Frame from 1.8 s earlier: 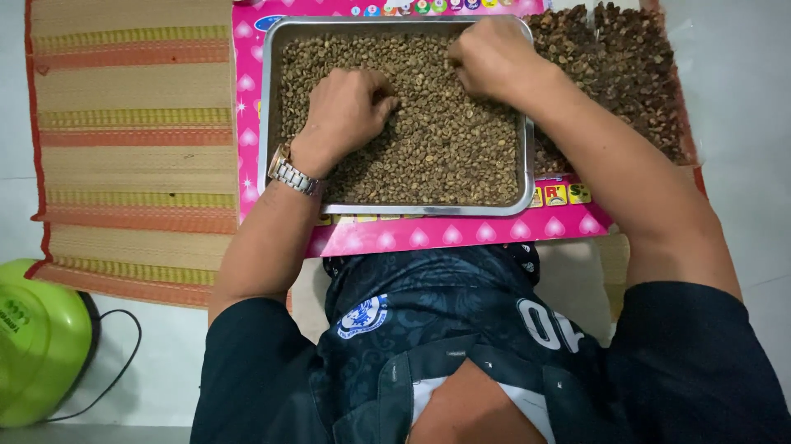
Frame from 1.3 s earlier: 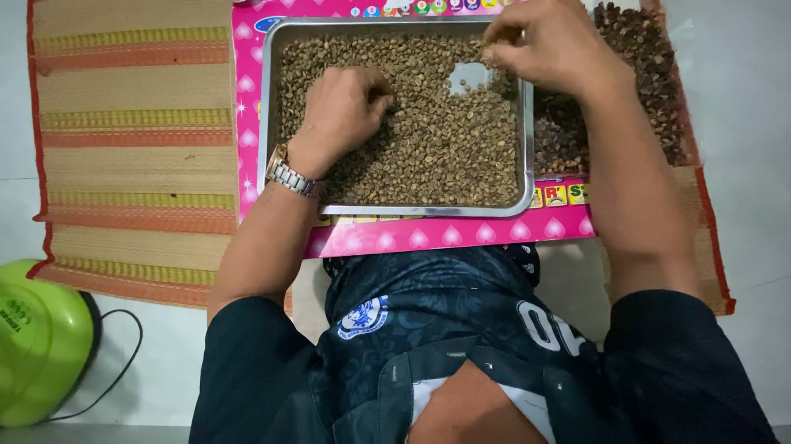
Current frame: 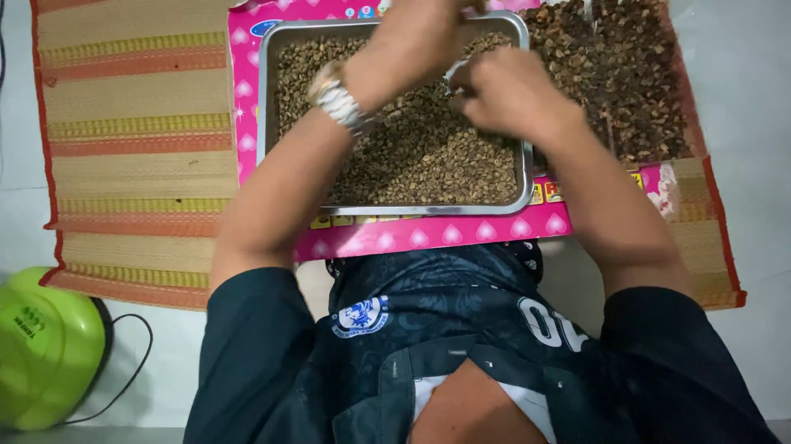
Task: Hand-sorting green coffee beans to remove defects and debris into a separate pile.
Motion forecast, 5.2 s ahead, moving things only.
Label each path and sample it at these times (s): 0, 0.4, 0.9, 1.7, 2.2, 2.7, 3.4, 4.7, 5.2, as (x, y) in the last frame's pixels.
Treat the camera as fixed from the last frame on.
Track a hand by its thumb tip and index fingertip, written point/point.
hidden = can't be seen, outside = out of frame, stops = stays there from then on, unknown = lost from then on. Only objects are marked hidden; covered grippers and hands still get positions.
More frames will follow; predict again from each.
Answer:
left hand: (480, 24)/(481, 16) (554, 17)/(558, 23) (433, 146)/(431, 138) (369, 79)/(384, 85) (407, 121)/(418, 118) (458, 154)/(459, 148) (371, 115)/(378, 118) (413, 119)/(415, 116) (375, 104)/(386, 105)
right hand: (468, 104)/(462, 88) (453, 99)/(460, 69) (493, 77)/(489, 69) (496, 95)/(485, 88) (487, 124)/(472, 115) (480, 81)/(468, 70) (480, 99)/(468, 89) (467, 122)/(459, 112) (448, 122)/(436, 114)

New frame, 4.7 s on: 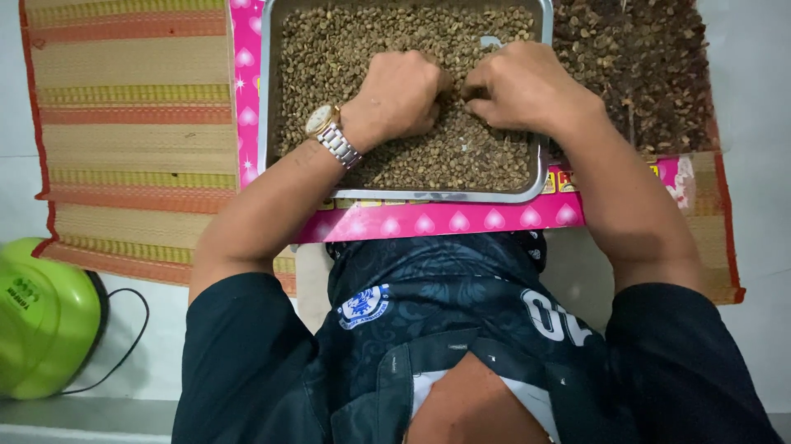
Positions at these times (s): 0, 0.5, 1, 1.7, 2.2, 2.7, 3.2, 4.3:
left hand: (425, 96)/(428, 93) (387, 78)/(399, 79) (406, 99)/(406, 90) (384, 100)/(380, 80) (398, 78)/(400, 61) (390, 78)/(391, 67) (346, 60)/(357, 52) (353, 66)/(357, 58)
right hand: (484, 102)/(475, 91) (463, 101)/(451, 92) (459, 93)/(464, 84) (599, 56)/(605, 32) (537, 26)/(548, 34) (473, 89)/(475, 78) (546, 50)/(525, 29) (511, 78)/(507, 68)

